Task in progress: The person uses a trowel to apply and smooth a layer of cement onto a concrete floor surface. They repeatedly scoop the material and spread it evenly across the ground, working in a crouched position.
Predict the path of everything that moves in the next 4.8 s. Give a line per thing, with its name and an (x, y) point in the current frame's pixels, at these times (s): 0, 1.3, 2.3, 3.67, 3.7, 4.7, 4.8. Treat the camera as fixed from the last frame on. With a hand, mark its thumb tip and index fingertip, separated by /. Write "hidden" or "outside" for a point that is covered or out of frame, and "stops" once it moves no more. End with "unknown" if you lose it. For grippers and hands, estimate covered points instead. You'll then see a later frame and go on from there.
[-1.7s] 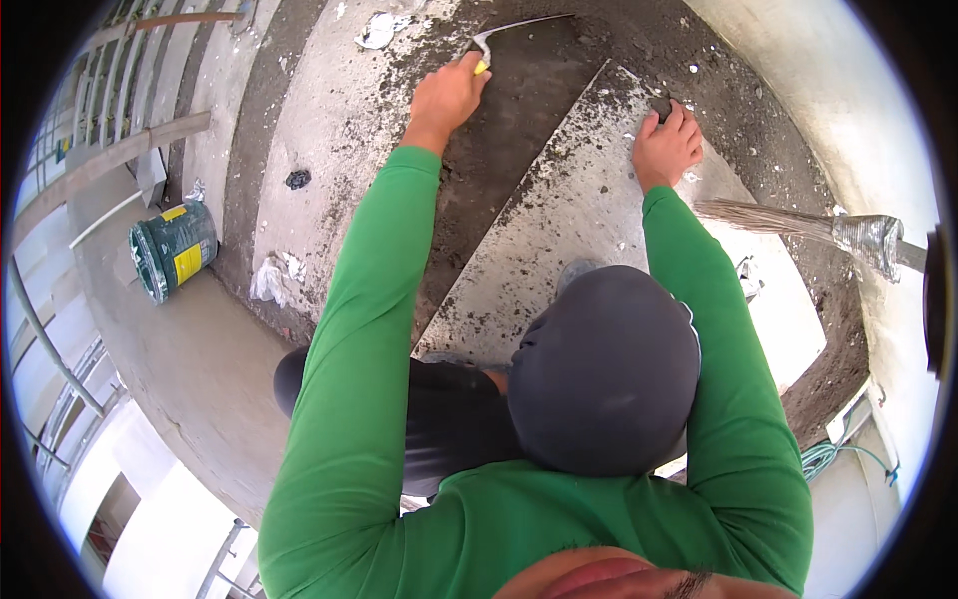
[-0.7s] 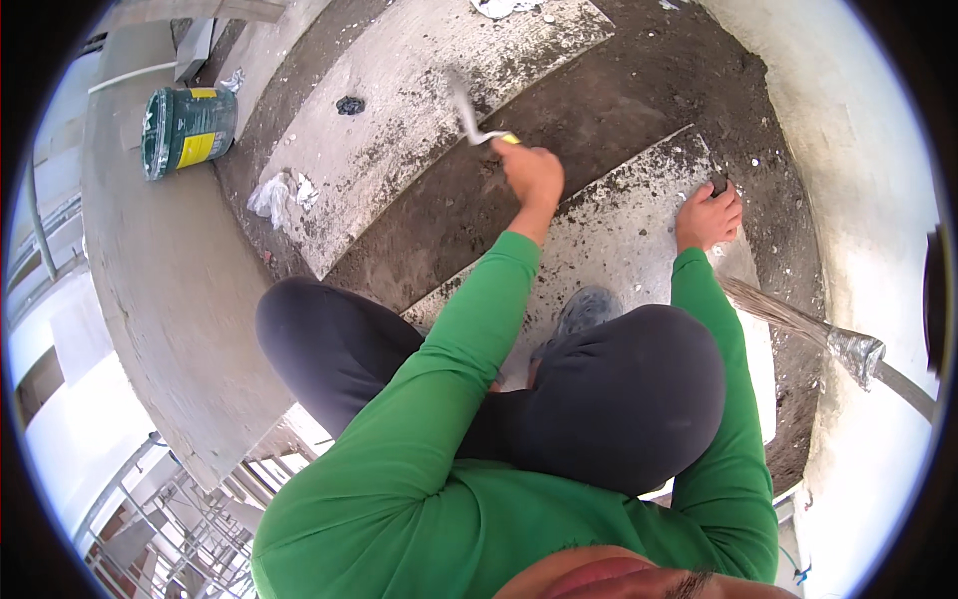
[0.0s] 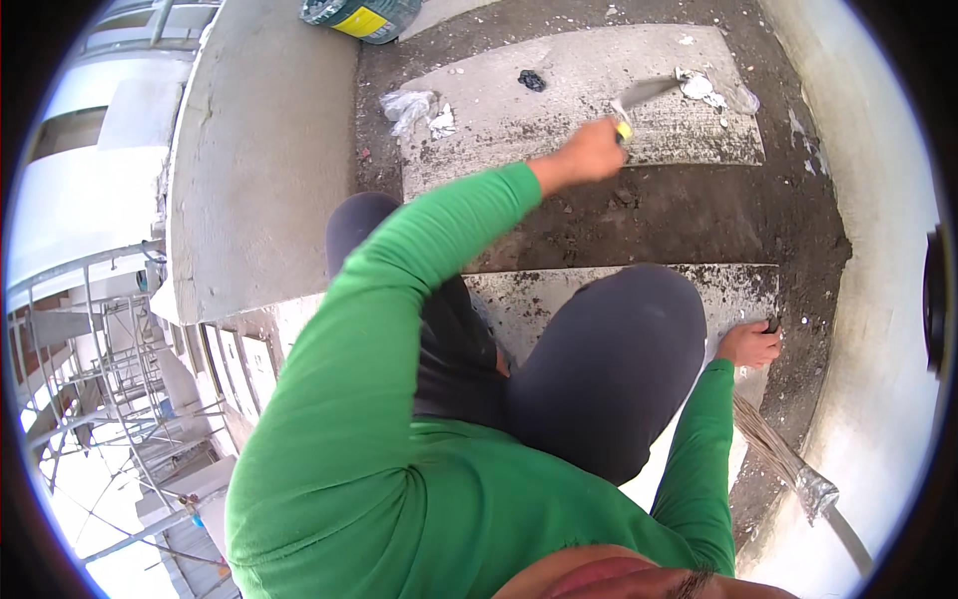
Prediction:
steel trowel with yellow and black handle: (635, 99) (487, 120) hidden (395, 251) (396, 252) (401, 278) (393, 267)
left hand: (613, 152)/(607, 134) (487, 164)/(485, 158) (451, 232)/(457, 230) (413, 211)/(416, 210) (414, 217)/(416, 216) (402, 244)/(406, 243) (402, 241)/(408, 241)
right hand: (765, 318)/(779, 326) (663, 173)/(655, 187) (373, 206)/(386, 203) outside outside outside outside

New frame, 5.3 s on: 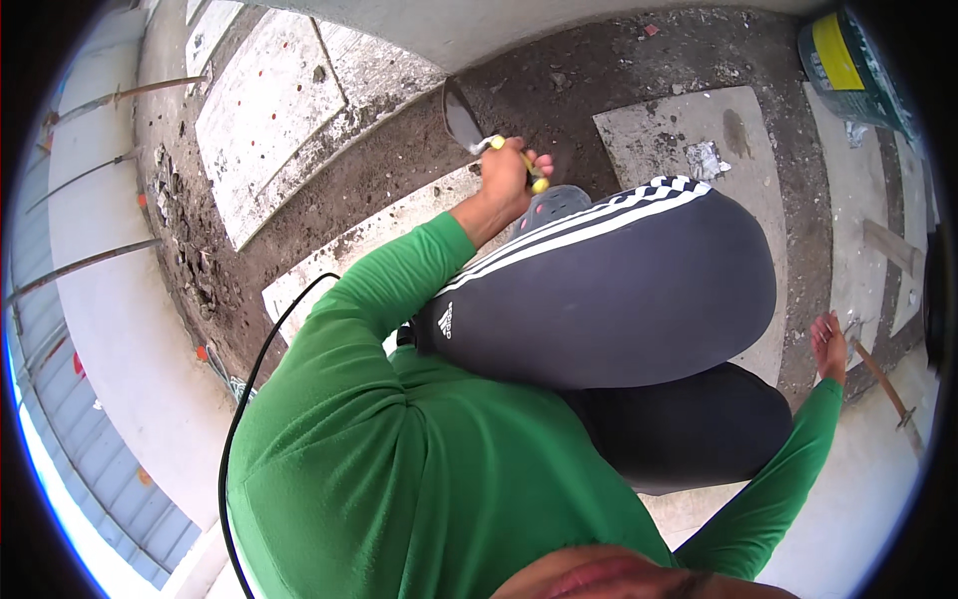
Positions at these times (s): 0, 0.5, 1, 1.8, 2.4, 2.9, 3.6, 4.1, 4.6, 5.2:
steel trowel with yellow and black handle: (469, 129) (466, 131) (566, 101) (541, 78) (591, 44) (557, 64) (609, 58) (649, 57) (535, 62) (606, 59)
left hand: (525, 142)/(527, 146) (479, 184)/(467, 183) (625, 129)/(612, 130) (531, 100)/(526, 114) (573, 52)/(562, 66) (527, 87)/(518, 95) (590, 76)/(576, 73) (631, 65)/(620, 67) (508, 81)/(496, 80) (589, 76)/(578, 80)
right hand: (832, 311)/(822, 312) (827, 320)/(818, 320) (835, 294)/(826, 293) (711, 315)/(753, 326) (711, 315)/(754, 327) (711, 317)/(752, 327) (713, 316)/(755, 327) (712, 316)/(751, 327) (714, 307)/(755, 317) (713, 318)/(754, 329)

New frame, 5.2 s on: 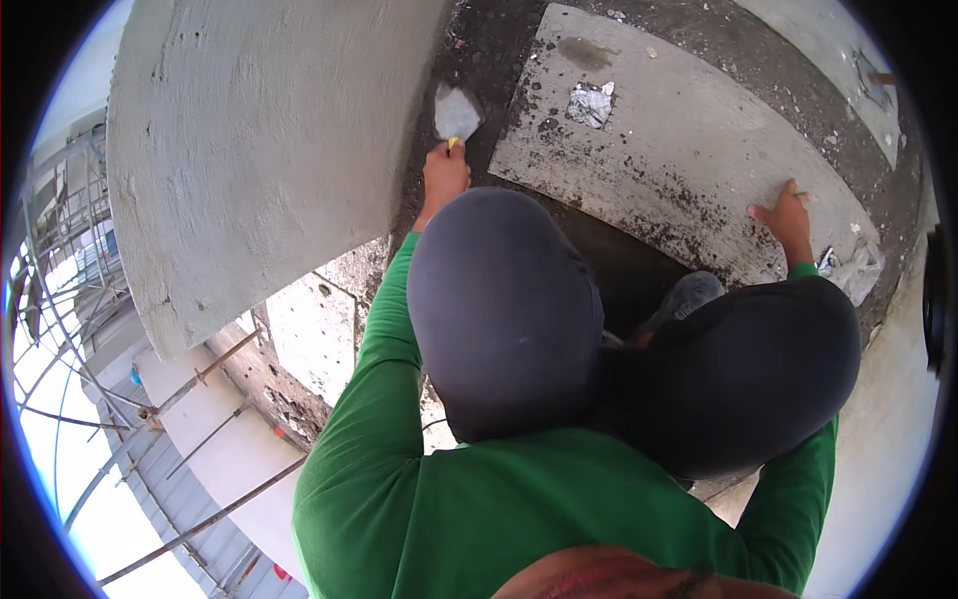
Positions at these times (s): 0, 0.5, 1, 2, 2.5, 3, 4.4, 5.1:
steel trowel with yellow and black handle: (455, 118) (459, 79) (452, 36) (471, 71) outside (469, 90) (478, 25) (442, 130)
left hand: (457, 145)/(459, 152) (462, 98)/(470, 113) (461, 55)/(461, 71) (479, 96)/(475, 104) (460, 40)/(444, 32) (468, 127)/(469, 123) (479, 69)/(471, 49) (432, 160)/(428, 151)

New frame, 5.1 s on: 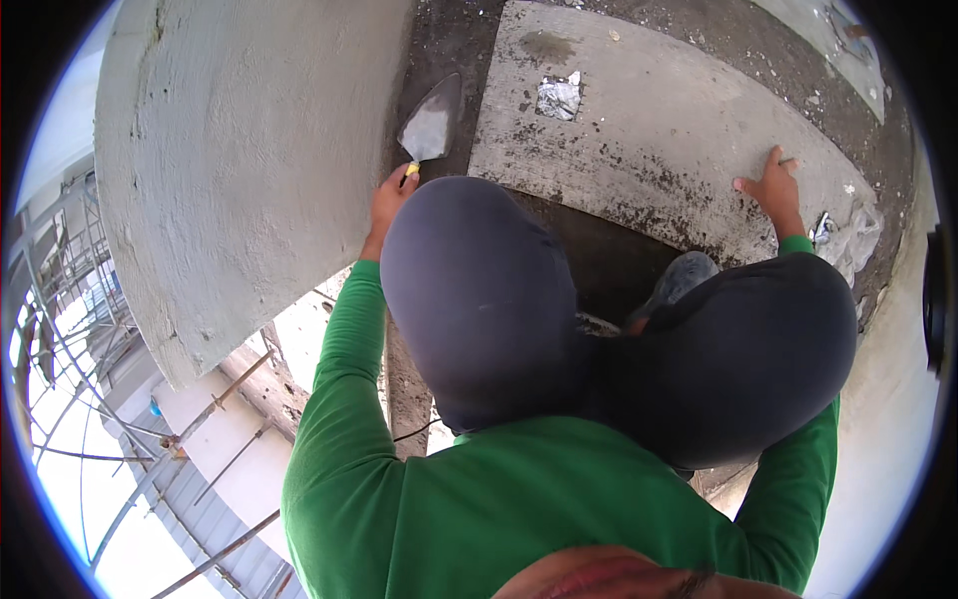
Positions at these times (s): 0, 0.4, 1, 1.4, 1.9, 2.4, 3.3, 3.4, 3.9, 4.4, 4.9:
steel trowel with yellow and black handle: (427, 135) (439, 20) (406, 51) (422, 76) (406, 61) (420, 162) (444, 144) (446, 130) (438, 97) (422, 143) (436, 139)
left hand: (420, 165)/(415, 157) (434, 52)/(434, 54) (419, 105)/(406, 97) (425, 125)/(411, 113) (413, 113)/(396, 100) (416, 193)/(415, 184) (423, 175)/(437, 173) (440, 161)/(451, 161) (440, 128)/(451, 134) (435, 160)/(444, 162) (441, 157)/(449, 160)

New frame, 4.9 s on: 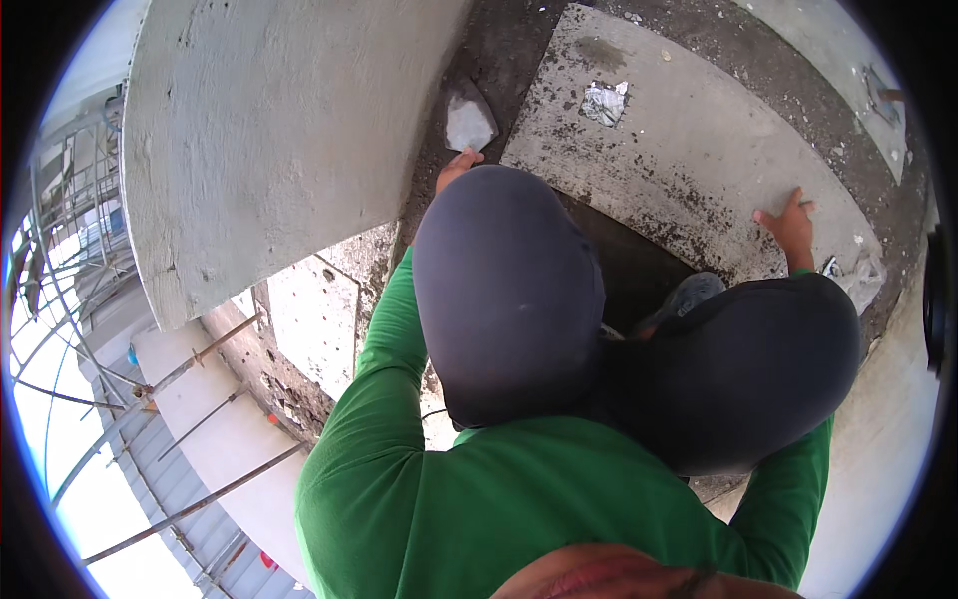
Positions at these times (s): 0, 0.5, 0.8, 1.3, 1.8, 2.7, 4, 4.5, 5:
steel trowel with yellow and black handle: (469, 124) (483, 100) (471, 101) (467, 110) (485, 91) (491, 74) (465, 4) outside (466, 18)
left hand: (471, 142)/(477, 147) (479, 116)/(489, 124) (476, 118)/(485, 125) (477, 112)/(484, 119) (500, 102)/(505, 108) (525, 83)/(530, 94) (492, 35)/(472, 27) (486, 16)/(474, 11) (498, 41)/(480, 35)
right hand: (758, 211)/(803, 185) (757, 211)/(800, 183) (760, 215)/(804, 189) (756, 214)/(801, 187) (757, 215)/(802, 188) (719, 232)/(715, 226) (673, 216)/(670, 208) stops

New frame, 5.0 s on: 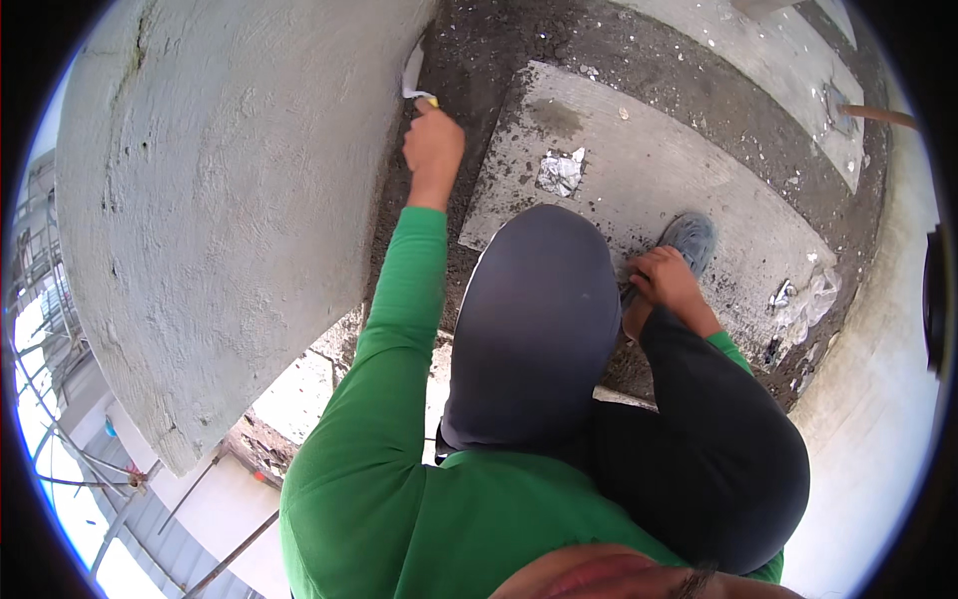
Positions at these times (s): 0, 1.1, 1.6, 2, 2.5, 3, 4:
steel trowel with yellow and black handle: (413, 81) (501, 31) (443, 22) (468, 40) (476, 42) (495, 24) (462, 75)
left hand: (448, 107)/(429, 98) (528, 70)/(511, 67) (463, 61)/(447, 54) (497, 85)/(480, 74) (484, 76)/(483, 74) (517, 53)/(514, 54) (470, 135)/(459, 108)

